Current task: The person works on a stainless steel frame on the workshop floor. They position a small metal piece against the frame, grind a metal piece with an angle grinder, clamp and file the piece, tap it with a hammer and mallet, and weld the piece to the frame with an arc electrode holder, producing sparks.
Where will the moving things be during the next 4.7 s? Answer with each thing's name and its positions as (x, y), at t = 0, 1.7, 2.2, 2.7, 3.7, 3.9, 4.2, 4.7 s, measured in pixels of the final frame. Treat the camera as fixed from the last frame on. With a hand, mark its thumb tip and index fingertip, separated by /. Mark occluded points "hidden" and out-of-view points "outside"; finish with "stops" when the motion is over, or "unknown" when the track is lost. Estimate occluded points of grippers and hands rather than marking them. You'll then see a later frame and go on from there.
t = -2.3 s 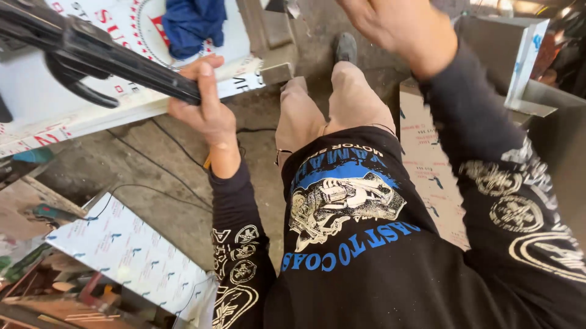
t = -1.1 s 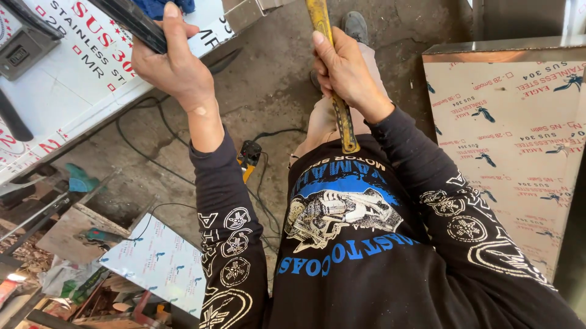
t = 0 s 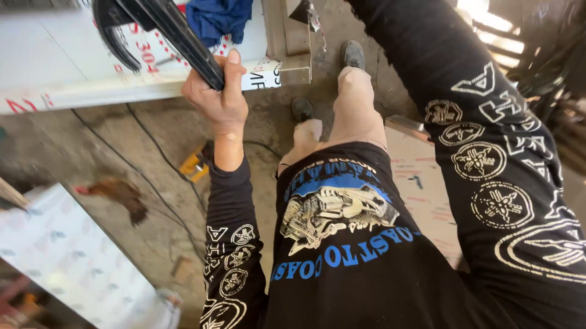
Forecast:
black welding electrode holder: (169, 32) (167, 88) (424, 133) (423, 117) (433, 93) (444, 87) (427, 91) (366, 141)
left hand: (231, 50)/(233, 67) (256, 104)/(256, 114) (353, 156)/(350, 136) (307, 82)/(290, 58) (297, 112)/(293, 119) (294, 127)/(289, 137) (312, 164)/(302, 168) (256, 162)/(246, 161)

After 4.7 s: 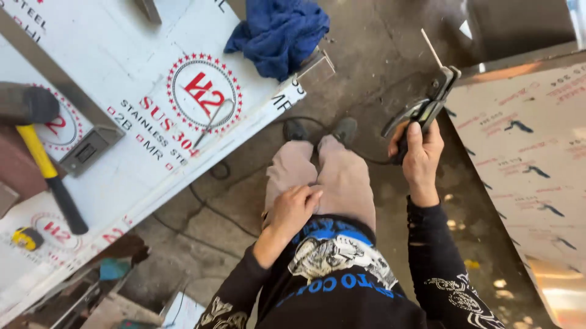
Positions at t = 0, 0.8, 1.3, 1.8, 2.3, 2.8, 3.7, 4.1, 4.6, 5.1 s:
black welding electrode holder: (427, 110) (398, 96) (359, 87) (347, 86) (358, 117) (337, 124) (323, 120) (329, 113) (330, 105) (329, 99)
left hand: (321, 193)/(311, 197) (247, 141)/(252, 128) (252, 133)/(247, 129) (249, 136)/(245, 133) (290, 151)/(286, 151) (238, 195)/(239, 190) (279, 154)/(266, 129) (299, 128)/(285, 93) (307, 114)/(298, 79) (311, 108)/(298, 79)
right hand: (417, 122)/(413, 117) (381, 101)/(397, 96) (342, 74)/(347, 73) (330, 69)/(334, 67) (348, 115)/(366, 124) (328, 127)/(341, 127) (318, 126)/(328, 127) (326, 117)/(335, 122) (330, 105)/(337, 113) (327, 100)/(337, 109)

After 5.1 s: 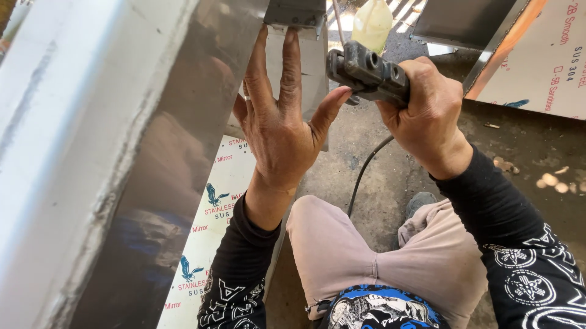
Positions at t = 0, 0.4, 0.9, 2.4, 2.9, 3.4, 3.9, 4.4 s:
left hand: (351, 95)/(290, 36) (351, 90)/(290, 35) (350, 90)/(291, 34) (355, 82)/(291, 24) (351, 91)/(290, 36) (344, 90)/(291, 48) (346, 85)/(288, 34) (346, 86)/(292, 35)
right hand: (367, 83)/(394, 73) (366, 80)/(392, 69) (367, 79)/(392, 69) (377, 78)/(397, 63) (368, 80)/(393, 69) (366, 84)/(388, 62) (365, 76)/(386, 65) (358, 79)/(384, 67)

